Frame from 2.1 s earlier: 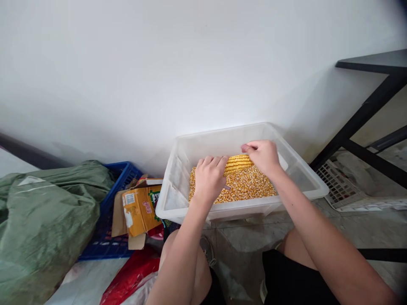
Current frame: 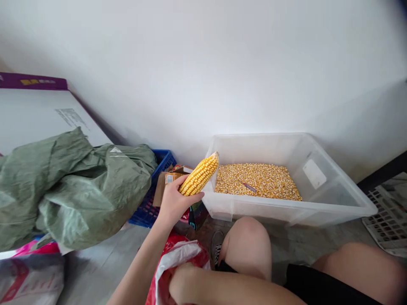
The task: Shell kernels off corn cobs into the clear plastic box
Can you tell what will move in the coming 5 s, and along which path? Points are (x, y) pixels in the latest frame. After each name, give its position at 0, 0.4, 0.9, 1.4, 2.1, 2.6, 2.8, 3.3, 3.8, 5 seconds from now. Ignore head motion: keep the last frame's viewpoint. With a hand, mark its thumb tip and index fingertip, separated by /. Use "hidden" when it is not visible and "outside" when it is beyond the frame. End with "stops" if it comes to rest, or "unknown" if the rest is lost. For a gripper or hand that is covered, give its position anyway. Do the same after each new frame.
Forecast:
yellow corn cob: (199, 175) (244, 153) (260, 146) (260, 145) (266, 153) (261, 157) (264, 161) (261, 160) (255, 154) (256, 151)
left hand: (204, 192)/(200, 180) (246, 173)/(245, 164) (265, 159)/(263, 156) (266, 161)/(264, 156) (264, 171)/(263, 163) (248, 165)/(255, 150) (248, 167)/(258, 153) (243, 165)/(256, 152) (245, 164)/(248, 150) (259, 162)/(255, 155)
right hand: outside/(178, 292) (262, 170)/(260, 174) (270, 147)/(272, 159) (270, 147)/(271, 158) (295, 133)/(292, 147) (275, 149)/(270, 147) (277, 148)/(273, 151) (274, 153)/(273, 157) (269, 154)/(270, 162) (261, 156)/(263, 165)

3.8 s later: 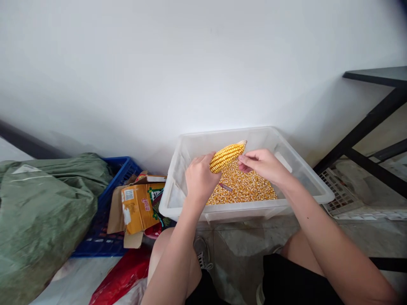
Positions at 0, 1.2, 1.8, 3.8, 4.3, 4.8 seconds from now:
yellow corn cob: (225, 158) (225, 154) (230, 154) (201, 155) (199, 156) (204, 156)
left hand: (215, 170)/(216, 153) (229, 167)/(224, 159) (235, 172)/(231, 165) (200, 139)/(210, 144) (200, 136)/(207, 141) (201, 135)/(204, 143)
right hand: (238, 157)/(240, 166) (229, 161)/(233, 170) (243, 144)/(245, 159) (210, 213)/(218, 229) unknown

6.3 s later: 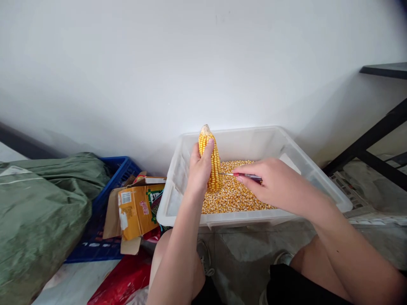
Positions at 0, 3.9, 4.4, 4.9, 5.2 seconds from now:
right hand: (240, 179)/(236, 184) (236, 177)/(230, 183) (240, 175)/(231, 177) (236, 177)/(231, 185) (237, 177)/(228, 176)

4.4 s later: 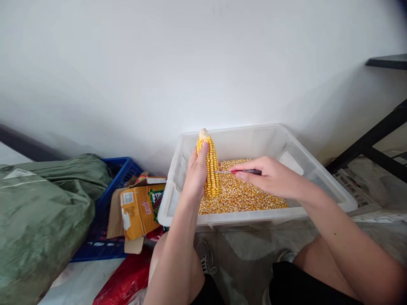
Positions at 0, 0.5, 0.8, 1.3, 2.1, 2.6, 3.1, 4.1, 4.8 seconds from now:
yellow corn cob: (209, 164) (210, 164) (209, 165) (212, 163) (214, 166) (215, 171) (209, 166) (215, 169) (209, 165)
small red-handled screwdriver: (240, 171) (238, 176) (239, 173) (231, 179) (236, 180) (236, 179) (234, 183) (235, 184) (232, 188)
left hand: (206, 144)/(213, 151) (209, 146)/(212, 151) (207, 146)/(213, 151) (219, 148)/(216, 151) (217, 148)/(217, 155) (219, 151)/(217, 157) (214, 147)/(210, 157) (217, 149)/(218, 156) (214, 148)/(210, 155)
right hand: (239, 175)/(231, 178) (235, 178)/(231, 185) (237, 177)/(227, 177) (237, 182)/(241, 196) (234, 183)/(232, 195) (233, 183)/(221, 180) (234, 186)/(228, 192) (234, 188)/(223, 190) (233, 192)/(232, 202)

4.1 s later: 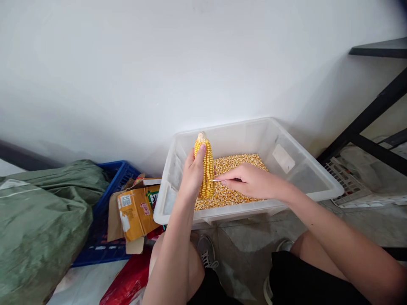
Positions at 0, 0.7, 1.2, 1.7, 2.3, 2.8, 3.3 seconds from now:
yellow corn cob: (205, 166) (199, 163) (199, 163) (200, 168) (195, 165) (207, 167) (208, 167)
small red-handled screwdriver: (226, 180) (223, 183) (218, 186) (221, 181) (235, 172) (231, 170) (231, 172)
left hand: (206, 146)/(209, 153) (202, 145)/(201, 153) (201, 145)/(200, 152) (204, 150)/(200, 159) (197, 147)/(194, 155) (209, 149)/(209, 154) (210, 150)/(211, 155)
right hand: (224, 183)/(214, 186) (224, 187)/(224, 197) (220, 187)/(226, 199) (219, 186)/(211, 187) (232, 175)/(226, 176) (230, 174)/(231, 181) (231, 175)/(236, 184)

